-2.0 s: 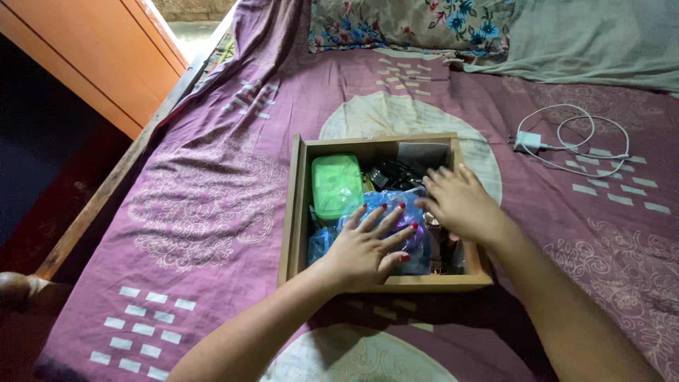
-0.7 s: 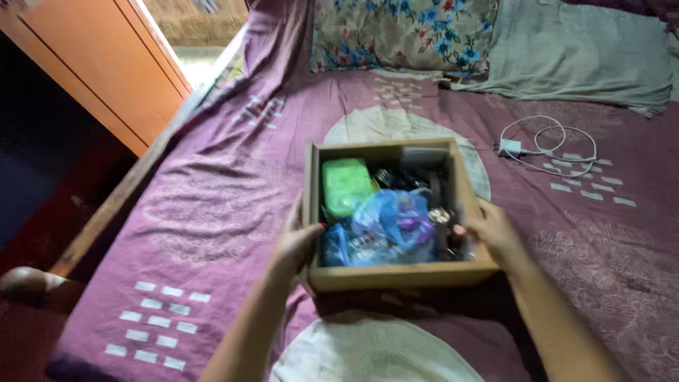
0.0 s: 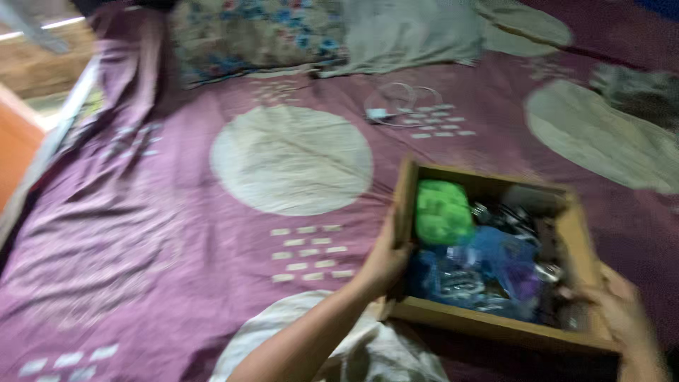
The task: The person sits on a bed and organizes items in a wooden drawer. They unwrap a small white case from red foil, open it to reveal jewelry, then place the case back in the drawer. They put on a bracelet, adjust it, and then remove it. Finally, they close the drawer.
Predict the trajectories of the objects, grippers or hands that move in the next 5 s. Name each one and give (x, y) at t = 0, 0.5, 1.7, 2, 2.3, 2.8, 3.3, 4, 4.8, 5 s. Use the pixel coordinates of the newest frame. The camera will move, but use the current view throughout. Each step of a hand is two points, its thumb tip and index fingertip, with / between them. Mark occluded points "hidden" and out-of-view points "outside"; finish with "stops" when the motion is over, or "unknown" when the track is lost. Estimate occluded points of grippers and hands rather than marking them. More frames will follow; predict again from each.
wooden drawer: (494, 253) (433, 255) (415, 268) (439, 257) (455, 260) (423, 226) (483, 258) outside outside outside
left hand: (408, 240)/(391, 198) (365, 267)/(338, 234) (330, 278)/(310, 241) (345, 276)/(325, 232) (350, 243)/(349, 215) (336, 219)/(340, 207) (380, 229)/(380, 210) (502, 309)/(515, 322) (560, 356)/(578, 379) (569, 361)/outside
right hand: (575, 286)/(582, 260) (512, 256)/(501, 229) (505, 270)/(502, 240) (538, 265)/(531, 232) (547, 259)/(538, 229) (512, 231)/(501, 223) (648, 324)/(642, 280) outside outside outside

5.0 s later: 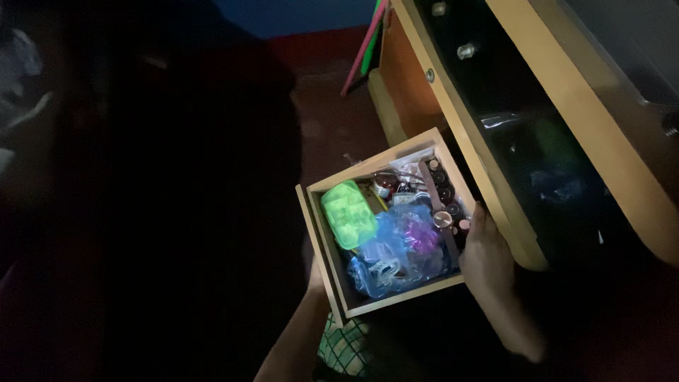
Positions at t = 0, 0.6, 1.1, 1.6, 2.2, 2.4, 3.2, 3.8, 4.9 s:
wooden drawer: (390, 226) (401, 216) (388, 182) (385, 186) (394, 198) (408, 202) (404, 175) (404, 176) hidden
left hand: (326, 240)/(343, 237) (327, 215)/(339, 208) (303, 196)/(325, 193) (304, 191)/(323, 188) (318, 204)/(338, 197) (329, 216)/(355, 206) (391, 218)/(432, 224) (381, 213)/(366, 177) outside
right hand: (472, 242)/(485, 202) (456, 258)/(458, 245) (409, 222)/(394, 212) (405, 223)/(394, 220) (366, 271)/(358, 265) (322, 204)/(308, 179) (389, 176)/(389, 162) (391, 189)/(386, 158) outside

